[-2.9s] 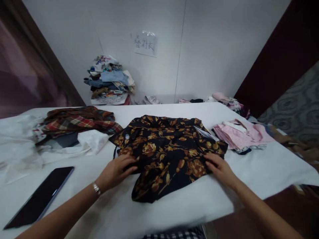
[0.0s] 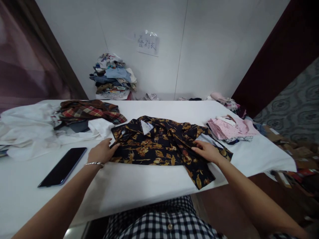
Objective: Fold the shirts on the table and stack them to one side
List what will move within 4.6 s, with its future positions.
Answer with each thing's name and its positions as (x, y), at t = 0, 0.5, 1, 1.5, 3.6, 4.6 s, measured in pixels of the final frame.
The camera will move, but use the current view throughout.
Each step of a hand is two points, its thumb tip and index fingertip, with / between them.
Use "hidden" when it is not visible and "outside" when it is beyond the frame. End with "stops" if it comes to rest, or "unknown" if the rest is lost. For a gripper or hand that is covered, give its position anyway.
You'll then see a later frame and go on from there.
black and gold floral shirt: (163, 143) (162, 143) (166, 139) (165, 141) (164, 139) (168, 139)
left hand: (120, 143)/(115, 141) (132, 148)/(134, 147) (134, 140)/(132, 143) (132, 143)/(127, 146) (120, 140)/(120, 136) (122, 132)/(122, 131)
right hand: (195, 147)/(194, 145) (205, 135)/(203, 138) (202, 104)/(197, 107) (198, 111)/(197, 113) (211, 139)/(211, 143) (211, 136)/(210, 134)

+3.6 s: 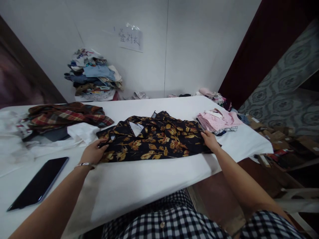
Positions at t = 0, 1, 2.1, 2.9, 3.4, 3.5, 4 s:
left hand: (107, 145)/(107, 141) (108, 136)/(109, 134) (134, 149)/(135, 144) (134, 152)/(136, 145) (136, 140)/(135, 134) (137, 137)/(135, 133) (146, 144)/(142, 137)
right hand: (201, 133)/(201, 137) (200, 131)/(199, 128) (179, 124)/(177, 123) (166, 107)/(167, 109) (161, 114)/(158, 111) (173, 121)/(170, 119) (190, 143)/(184, 142)

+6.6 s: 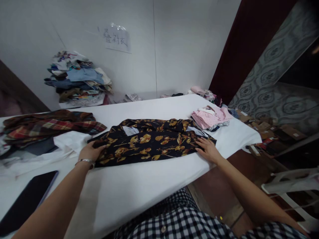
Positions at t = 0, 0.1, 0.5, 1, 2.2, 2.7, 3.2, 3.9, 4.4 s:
black and gold floral shirt: (150, 141) (150, 141) (154, 142) (152, 138) (157, 146) (154, 144) (159, 146) (152, 145) (150, 145)
right hand: (197, 148)/(194, 142) (195, 149)/(193, 141) (196, 152)/(190, 145) (197, 139)/(189, 136) (182, 118)/(182, 120) (183, 120)/(183, 122) (183, 121)/(183, 123) (155, 120)/(158, 120) unknown

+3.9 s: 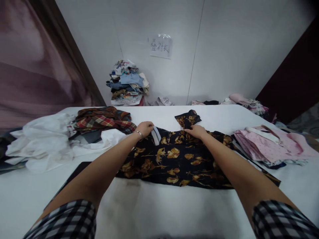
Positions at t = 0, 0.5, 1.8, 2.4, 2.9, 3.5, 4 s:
left hand: (152, 127)/(153, 128) (145, 128)/(144, 127) (155, 139)/(154, 135) (154, 140)/(151, 133) (155, 140)/(151, 134) (162, 136)/(157, 131) (165, 103)/(166, 102)

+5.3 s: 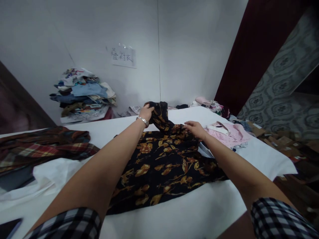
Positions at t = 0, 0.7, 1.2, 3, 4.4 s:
black and gold floral shirt: (164, 166) (164, 166) (166, 164) (154, 178) (163, 170)
left hand: (155, 107)/(156, 106) (129, 137)/(131, 132) (130, 133)/(132, 132) unknown
right hand: (184, 126)/(183, 123) (195, 106)/(191, 107) (193, 104)/(190, 102) (173, 142)/(169, 134) (176, 164)/(174, 157)

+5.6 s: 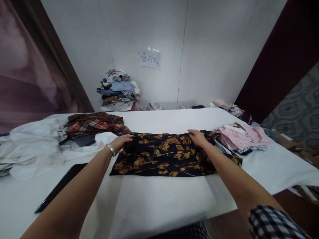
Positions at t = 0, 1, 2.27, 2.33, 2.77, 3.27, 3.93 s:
black and gold floral shirt: (170, 155) (174, 155) (168, 155) (167, 155) (167, 155) (171, 155) (178, 155)
left hand: (134, 140)/(135, 138) (149, 149)/(147, 143) (144, 155)/(144, 147) (143, 155)/(143, 147) (143, 155)/(144, 149) (140, 152)/(141, 146) (141, 153)/(144, 147)
right hand: (191, 136)/(187, 131) (184, 148)/(183, 141) (213, 135)/(215, 133) (215, 136)/(214, 135) (215, 137)/(215, 137) unknown

